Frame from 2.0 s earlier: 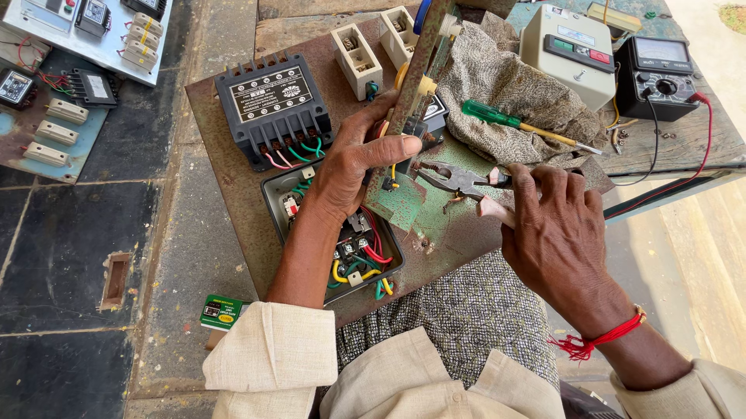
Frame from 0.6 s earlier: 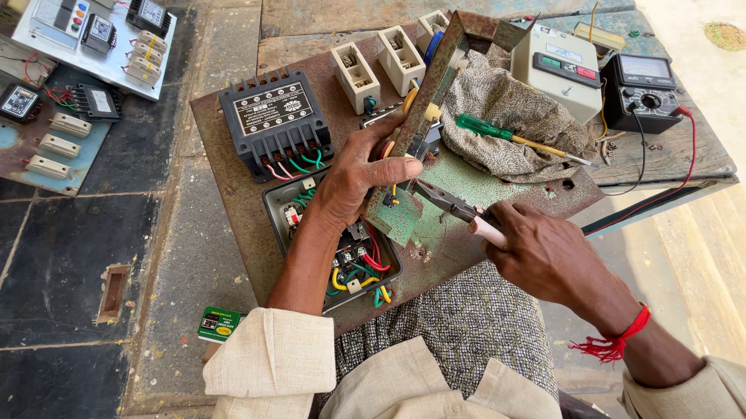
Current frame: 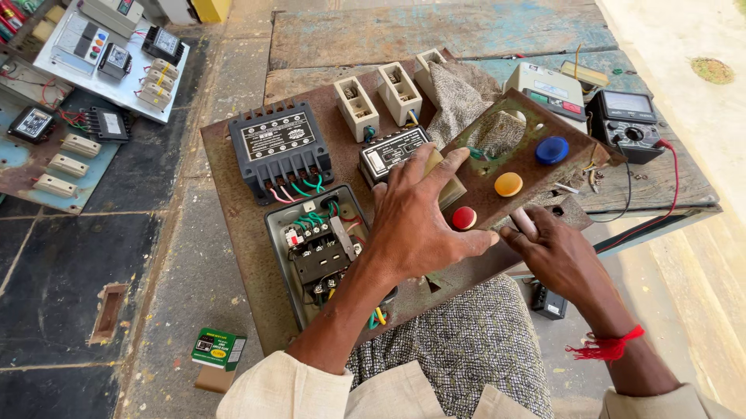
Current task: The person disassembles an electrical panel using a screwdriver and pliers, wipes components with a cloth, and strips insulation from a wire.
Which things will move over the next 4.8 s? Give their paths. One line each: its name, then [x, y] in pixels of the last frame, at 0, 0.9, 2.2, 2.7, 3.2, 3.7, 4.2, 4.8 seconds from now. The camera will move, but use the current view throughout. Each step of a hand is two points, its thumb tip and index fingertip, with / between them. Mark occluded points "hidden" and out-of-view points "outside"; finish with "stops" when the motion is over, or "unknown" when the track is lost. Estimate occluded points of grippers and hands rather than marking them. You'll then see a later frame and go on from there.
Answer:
rusty metal bracket with coloured indicator lamps: [501, 169] [498, 30] [498, 38] [538, 41] stops
pink-handled pliers: [522, 221] [494, 157] [495, 150] [496, 154] [498, 151] [499, 147] [520, 140] [581, 112]
grey-brown woven cloth: [464, 99] [464, 99] [464, 99] [464, 99] [464, 99] [489, 118] [519, 116] [549, 149]
left hand: [487, 243]/[459, 150] [491, 75]/[482, 20] [485, 54]/[514, 36] [467, 47]/[450, 37] [485, 61]/[478, 55] [482, 114]/[497, 102] [480, 78]/[494, 78] [538, 120]/[506, 103]
right hand: [504, 231]/[518, 225] [501, 179]/[516, 157] [502, 177]/[521, 157] [502, 182]/[522, 162] [504, 178]/[523, 159] [505, 177]/[525, 155] [521, 169]/[546, 157] [560, 143]/[583, 143]

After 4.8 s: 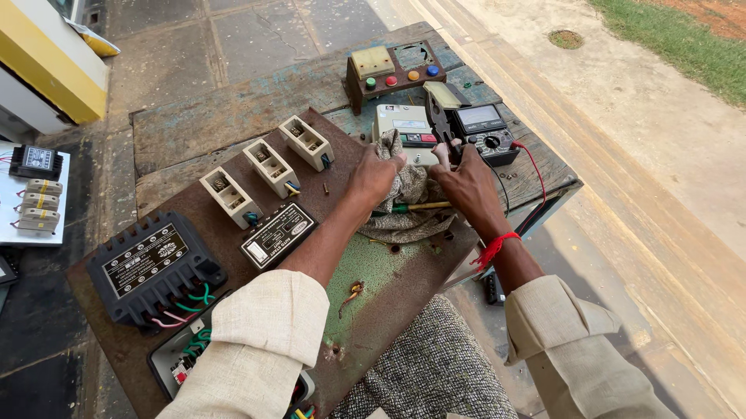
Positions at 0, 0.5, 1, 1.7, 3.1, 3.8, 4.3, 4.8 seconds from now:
pink-handled pliers: [443, 137] [450, 114] [441, 131] [430, 146] stops
grey-brown woven cloth: [408, 196] [433, 186] [427, 186] [415, 182] [369, 173] stops
green-handled screwdriver: [408, 208] [408, 208] [408, 208] [408, 208] [396, 351] [390, 300] [278, 172] [282, 169]
rusty panel board with mounted electrical components: [291, 268] [291, 268] [291, 268] [291, 268] [286, 295] [280, 280] [283, 276] [287, 269]
beige starter cover with green and red buttons: [407, 134] [416, 115] [429, 110] [421, 111] stops
left hand: [403, 159]/[377, 145] [423, 151]/[417, 142] [410, 152]/[390, 126] [408, 155]/[386, 119] [300, 278]/[270, 211] [295, 272]/[256, 215] [303, 266]/[262, 209] [308, 260]/[267, 203]
right hand: [434, 171]/[456, 163] [439, 144]/[464, 140] [440, 158]/[462, 146] [436, 170]/[442, 158] [401, 327]/[434, 324] [402, 290]/[424, 279] [299, 179]/[305, 165] [302, 176]/[305, 169]

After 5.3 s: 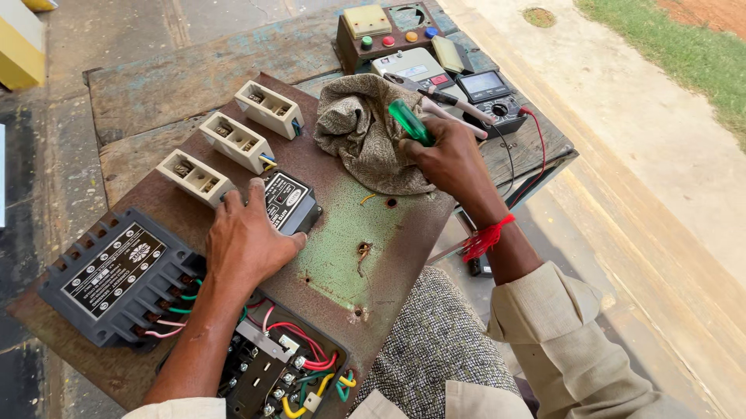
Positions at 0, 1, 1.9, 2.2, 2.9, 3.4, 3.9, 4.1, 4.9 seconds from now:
grey-brown woven cloth: [367, 130] [363, 131] [388, 100] [405, 109] stops
green-handled screwdriver: [414, 126] [390, 139] [414, 104] [462, 176] [429, 236] [409, 206] [425, 247] [428, 265] [425, 224]
rusty panel board with mounted electrical components: [280, 244] [279, 246] [277, 243] [275, 249] [289, 240] [280, 251] [289, 251] [294, 252] [292, 257]
left hand: [303, 240]/[252, 178] [303, 240]/[253, 179] [309, 238]/[249, 179] [303, 238]/[245, 179] [302, 236]/[239, 184] [297, 236]/[225, 198] [303, 246]/[248, 193] [308, 255]/[255, 192] [310, 245]/[280, 202]
right hand: [405, 142]/[412, 146] [391, 157]/[396, 137] [411, 125]/[426, 64] [426, 187]/[458, 178] [411, 239]/[435, 224] [400, 211]/[422, 189] [405, 253]/[423, 243] [407, 263]/[415, 269] [416, 240]/[429, 236]

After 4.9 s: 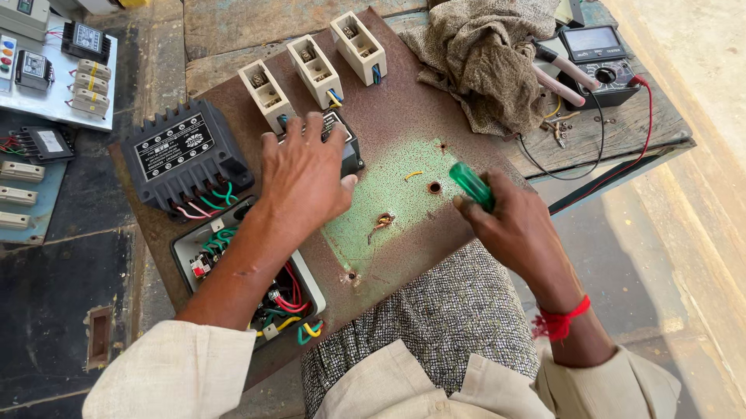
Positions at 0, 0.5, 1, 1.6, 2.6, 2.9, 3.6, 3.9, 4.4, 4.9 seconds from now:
green-handled screwdriver: [476, 189] [443, 165] stops
rusty panel board with mounted electrical components: [326, 186] [323, 201] stops
short yellow wire with bare ends: [382, 222] [390, 219] [409, 198] [424, 192] [385, 201] [370, 194] [391, 179] [394, 180] stops
left hand: [351, 184]/[331, 133] [388, 241]/[379, 227] [382, 235]/[379, 227] [388, 218]/[388, 211] [390, 228]/[390, 205] [410, 207]/[409, 179] [423, 220]/[434, 208] [425, 220]/[434, 209] [426, 226]/[433, 218] [426, 227]/[429, 222]
right hand: [462, 205]/[479, 205] [406, 234]/[392, 212] [431, 174]/[434, 174] [466, 192]/[459, 184] [429, 220]/[432, 193] [408, 240]/[417, 203] [451, 209]/[454, 186] [471, 196]/[450, 198] [452, 223]/[435, 241] [447, 242]/[451, 238]

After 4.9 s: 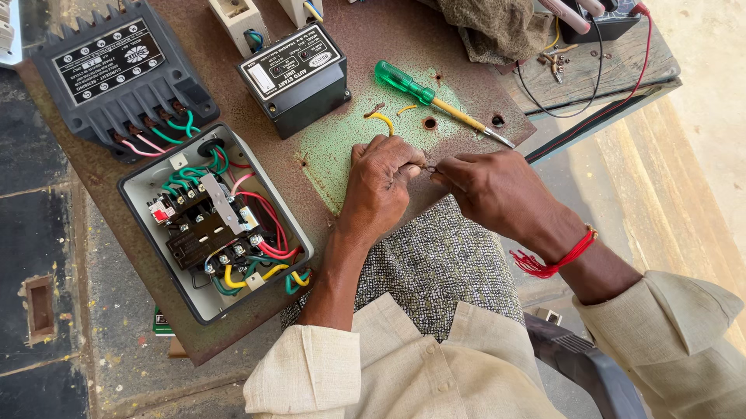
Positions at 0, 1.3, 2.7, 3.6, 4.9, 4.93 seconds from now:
pink-handled pliers: [574, 10] [574, 10] [500, 211] [487, 206] [479, 238] [478, 236]
short yellow wire with bare ends: [386, 121] [385, 124] [382, 129] [383, 132] [381, 142] [380, 141]
left hand: [417, 170]/[422, 163] [422, 168]/[423, 164] [419, 177]/[422, 172] [422, 179]/[422, 178] [418, 182]/[416, 179] [417, 182]/[415, 179]
right hand: [440, 186]/[444, 182] [433, 164]/[445, 179] [521, 264]/[479, 249] [504, 262]/[491, 220] [512, 281]/[470, 253] [513, 281]/[470, 254]

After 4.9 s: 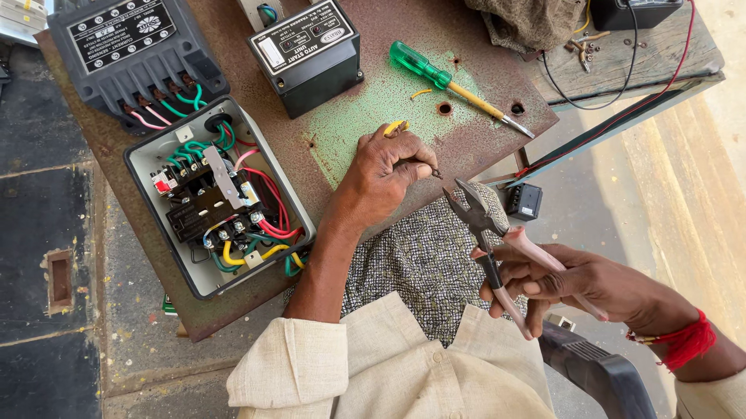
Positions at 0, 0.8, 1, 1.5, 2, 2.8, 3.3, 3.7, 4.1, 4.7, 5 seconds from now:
pink-handled pliers: [492, 230] [508, 180] [468, 145] [412, 112] stops
short yellow wire with bare ends: [394, 127] [382, 112] [387, 120] [396, 131] [395, 130] [390, 122] [386, 117] [392, 122] [387, 122] [381, 128] [389, 131]
left hand: [430, 171]/[428, 168] [402, 138]/[408, 138] [409, 145]/[414, 143] [414, 160]/[412, 145] [422, 174]/[421, 154] [428, 151]/[426, 143] [418, 149]/[418, 144] [414, 159]/[424, 157] [421, 156]/[422, 150] [411, 155]/[417, 151] [408, 156]/[422, 142]
right hand: [526, 281]/[483, 251] [524, 228]/[504, 196] [474, 195]/[494, 154] [431, 166]/[427, 152] [436, 157]/[432, 176] [449, 136]/[437, 147] [433, 157]/[432, 147] [440, 150]/[437, 145] [449, 162]/[445, 158] [426, 163]/[428, 175] [434, 147]/[432, 167]

